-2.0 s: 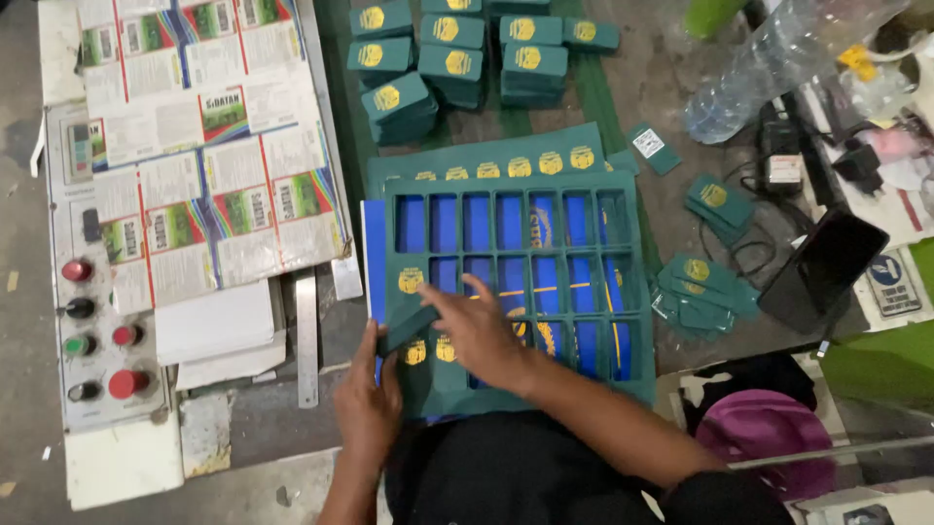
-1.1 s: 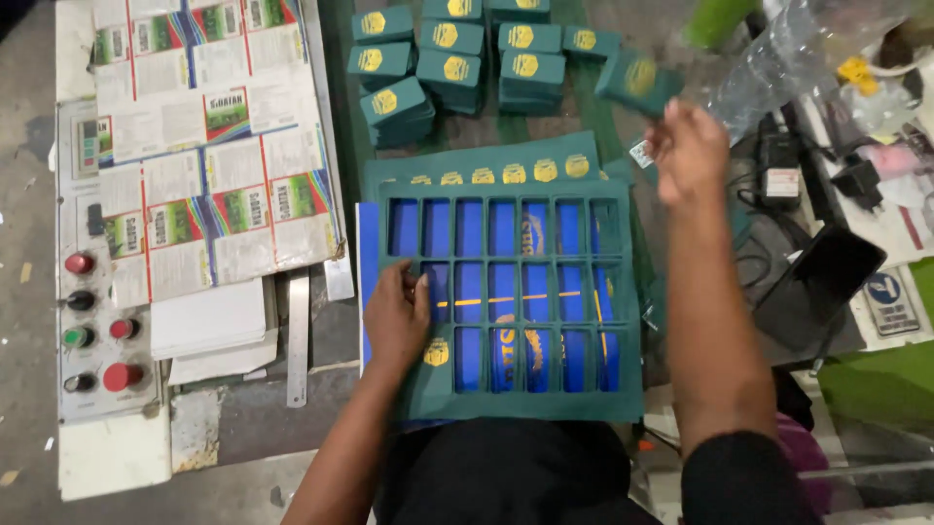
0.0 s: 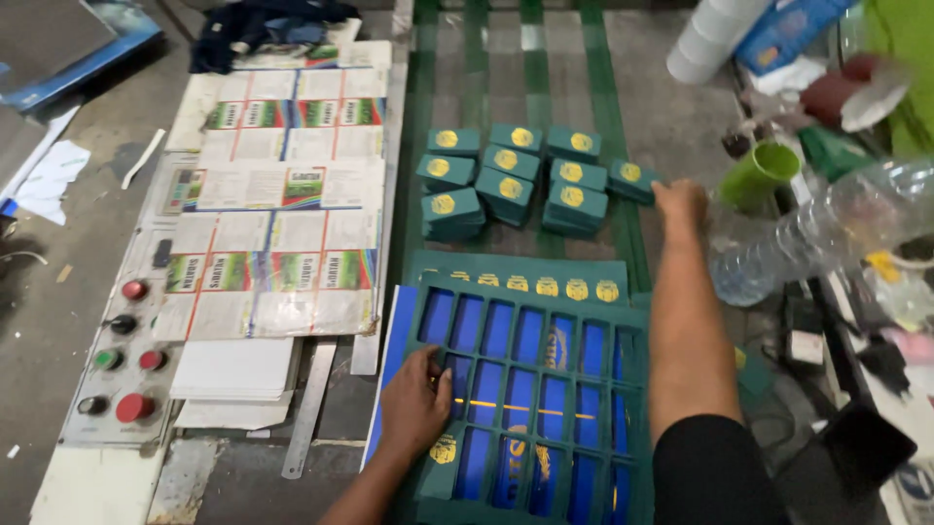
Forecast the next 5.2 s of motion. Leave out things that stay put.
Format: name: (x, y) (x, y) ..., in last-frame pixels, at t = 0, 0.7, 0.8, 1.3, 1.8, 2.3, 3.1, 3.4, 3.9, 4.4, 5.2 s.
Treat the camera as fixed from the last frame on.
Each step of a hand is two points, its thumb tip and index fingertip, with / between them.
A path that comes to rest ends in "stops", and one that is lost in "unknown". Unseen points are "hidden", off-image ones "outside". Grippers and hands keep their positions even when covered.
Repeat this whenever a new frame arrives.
stack of green die-cut sheets: (522, 401) (522, 401) (522, 401) (529, 397) (527, 392) (536, 410) (547, 413) (549, 412) (544, 413) (546, 412) (552, 415)
left hand: (447, 373)/(435, 347) (436, 356)/(429, 342) (423, 350)/(421, 339) (414, 353)/(394, 335) (420, 331)/(409, 344) (430, 333)/(419, 355) (420, 396)/(411, 374) (413, 480)/(385, 441) (407, 384)/(402, 381) (417, 374)/(417, 392) (423, 381)/(414, 404)
right hand: (652, 183)/(671, 189) (554, 310)/(556, 300) (525, 347)/(524, 339) (458, 372)/(452, 354) (461, 373)/(452, 353) (458, 346)/(439, 342) (475, 339)/(451, 344) (480, 330)/(460, 336) (453, 348)/(441, 345) (462, 344)/(444, 358) (458, 346)/(437, 351)

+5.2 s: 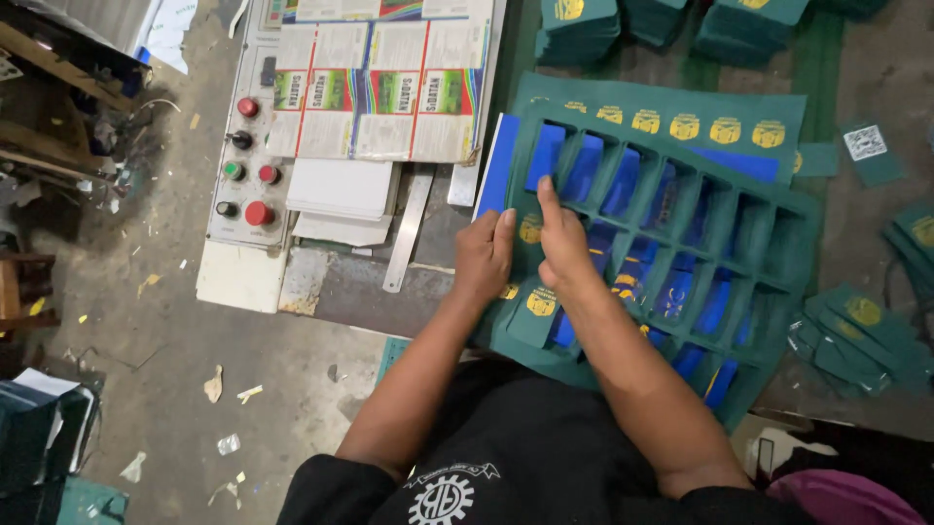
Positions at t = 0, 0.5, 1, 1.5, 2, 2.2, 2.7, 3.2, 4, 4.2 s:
bundle of green tags with yellow logo: (537, 312) (537, 312) (537, 312) (537, 312) (537, 312) (537, 312) (559, 322) stops
left hand: (511, 212)/(501, 237) (529, 160)/(516, 189) (516, 235)/(500, 239) (515, 284)/(486, 288) (521, 286)/(500, 287) (524, 292)/(502, 291) (521, 296)/(499, 303) (525, 281)/(507, 302) (530, 277)/(546, 280) (523, 275)/(517, 287)
right hand: (551, 182)/(526, 190) (548, 192)/(539, 181) (542, 191)/(530, 194) (555, 198)/(539, 200) (607, 296)/(600, 264) (600, 314)/(589, 297) (574, 302)/(567, 302) (593, 270)/(561, 273) (594, 266)/(556, 271) (595, 275)/(568, 270)

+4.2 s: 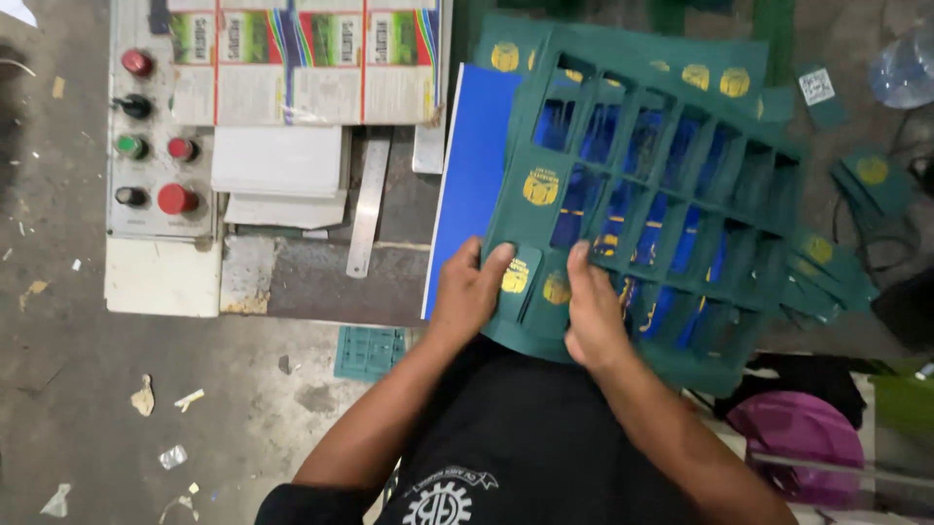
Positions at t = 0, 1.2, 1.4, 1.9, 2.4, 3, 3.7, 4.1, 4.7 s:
stack of green die-cut sheets: (649, 216) (632, 212) (629, 212) (619, 208) (631, 210) (639, 212) (629, 216) (614, 215) (650, 236)
bundle of green tags with yellow logo: (553, 298) (542, 296) (544, 278) (517, 213) (549, 276) (536, 256) (517, 257) (508, 258) (526, 242)
left hand: (510, 248)/(501, 259) (534, 282)/(548, 257) (532, 288)/(533, 251) (532, 192)/(526, 195) (537, 286)/(536, 249) (543, 256)/(546, 225) (537, 248)/(534, 217) (509, 242)/(509, 247) (524, 232)/(526, 226)
right hand: (586, 246)/(554, 240) (555, 212)/(532, 221) (564, 206)/(531, 224) (563, 207)/(535, 246) (576, 208)/(546, 223) (579, 209)/(553, 244) (562, 205)/(526, 213) (546, 214)/(535, 253) (595, 222)/(552, 245)

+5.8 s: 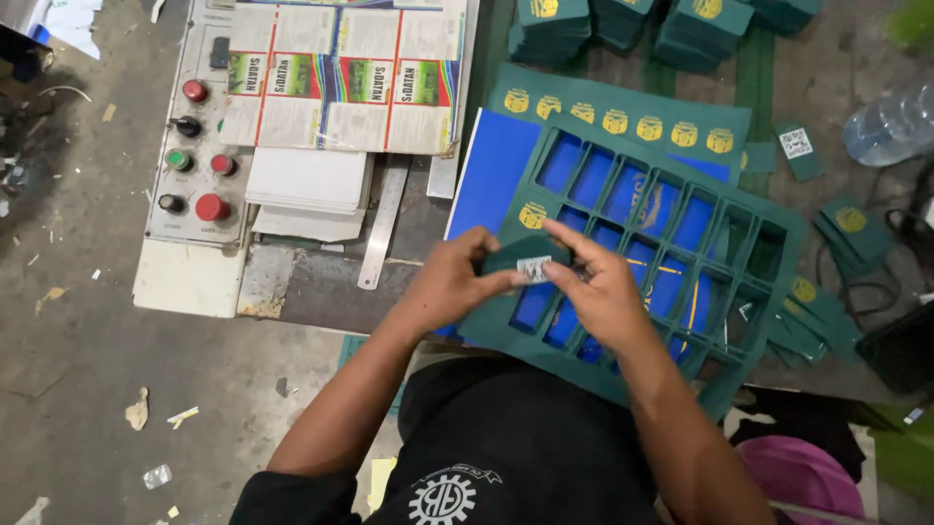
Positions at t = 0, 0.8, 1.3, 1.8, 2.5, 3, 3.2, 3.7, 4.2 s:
bundle of green tags with yellow logo: (525, 262) (513, 230) (547, 252) (555, 252) (556, 308) (543, 311) (535, 313) (525, 317) (523, 318)
left hand: (519, 278)/(498, 260) (492, 246)/(493, 217) (533, 270)/(528, 231) (516, 287)/(540, 243) (536, 243)/(553, 284) (535, 253)/(544, 291) (536, 256)/(539, 301) (530, 259)/(531, 306) (530, 262)/(532, 310)
right hand: (547, 269)/(546, 227) (533, 243)/(524, 210) (549, 264)/(560, 222) (569, 277)/(592, 232) (570, 321)/(568, 297) (559, 320)/(557, 300) (555, 325)/(549, 305) (551, 327)/(543, 310) (553, 324)/(545, 313)

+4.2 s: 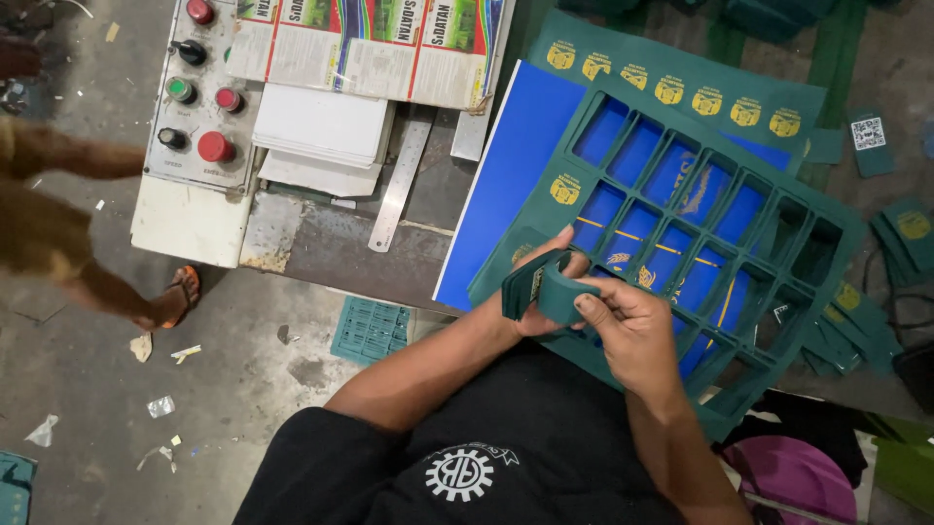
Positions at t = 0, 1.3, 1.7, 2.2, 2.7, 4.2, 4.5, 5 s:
bundle of green tags with yellow logo: (549, 289) (540, 288) (540, 287) (539, 288) (542, 288) (554, 294) (563, 286) (593, 298)
left hand: (563, 229)/(560, 281) (561, 227)/(562, 276) (559, 227)/(559, 277) (560, 229)/(560, 280) (564, 230)/(563, 278) (566, 223)/(574, 271) (557, 216)/(582, 259) (558, 222)/(585, 261)
right hand: (581, 298)/(573, 285) (584, 291)/(572, 282) (584, 290)/(571, 280) (586, 289)/(570, 281) (590, 288)/(572, 279) (550, 324)/(564, 289) (596, 297)/(603, 288) (603, 292)/(619, 292)

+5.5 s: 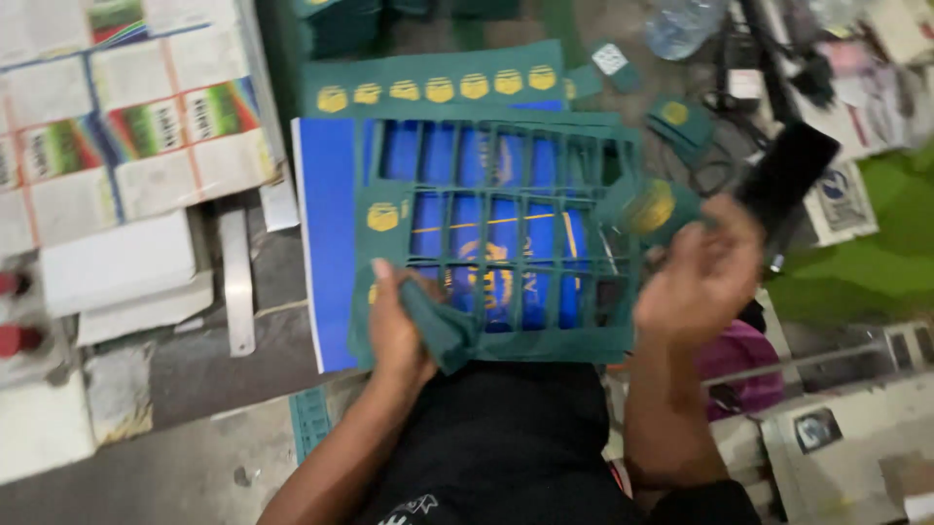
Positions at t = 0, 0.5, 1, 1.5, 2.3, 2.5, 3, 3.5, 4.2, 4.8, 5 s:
bundle of green tags with yellow logo: (436, 325) (449, 348) (447, 402) (451, 394) (380, 303) (400, 293) (392, 297) (348, 304) (355, 308) (376, 292) (383, 282)
single green tag with yellow logo: (680, 121) (680, 121) (679, 107) (674, 104) (623, 133) (425, 282) (389, 298) hidden hidden hidden hidden
left hand: (372, 268)/(421, 291) (391, 280)/(435, 306) (432, 380)/(431, 369) (428, 372)/(433, 372) (387, 294)/(404, 294) (354, 271)/(392, 278) (372, 281)/(381, 275) (350, 317)/(317, 291) (349, 326)/(306, 295) (383, 319)/(358, 285) (393, 306)/(376, 282)
right hand: (691, 226)/(716, 209) (710, 163)/(734, 140) (676, 137)/(698, 96) (699, 104)/(702, 114) (649, 159)/(654, 142) (476, 285)/(447, 281) (445, 313)/(397, 301) (383, 301)/(351, 271) (400, 309)/(357, 272) (407, 307)/(400, 278) (414, 302)/(412, 232)

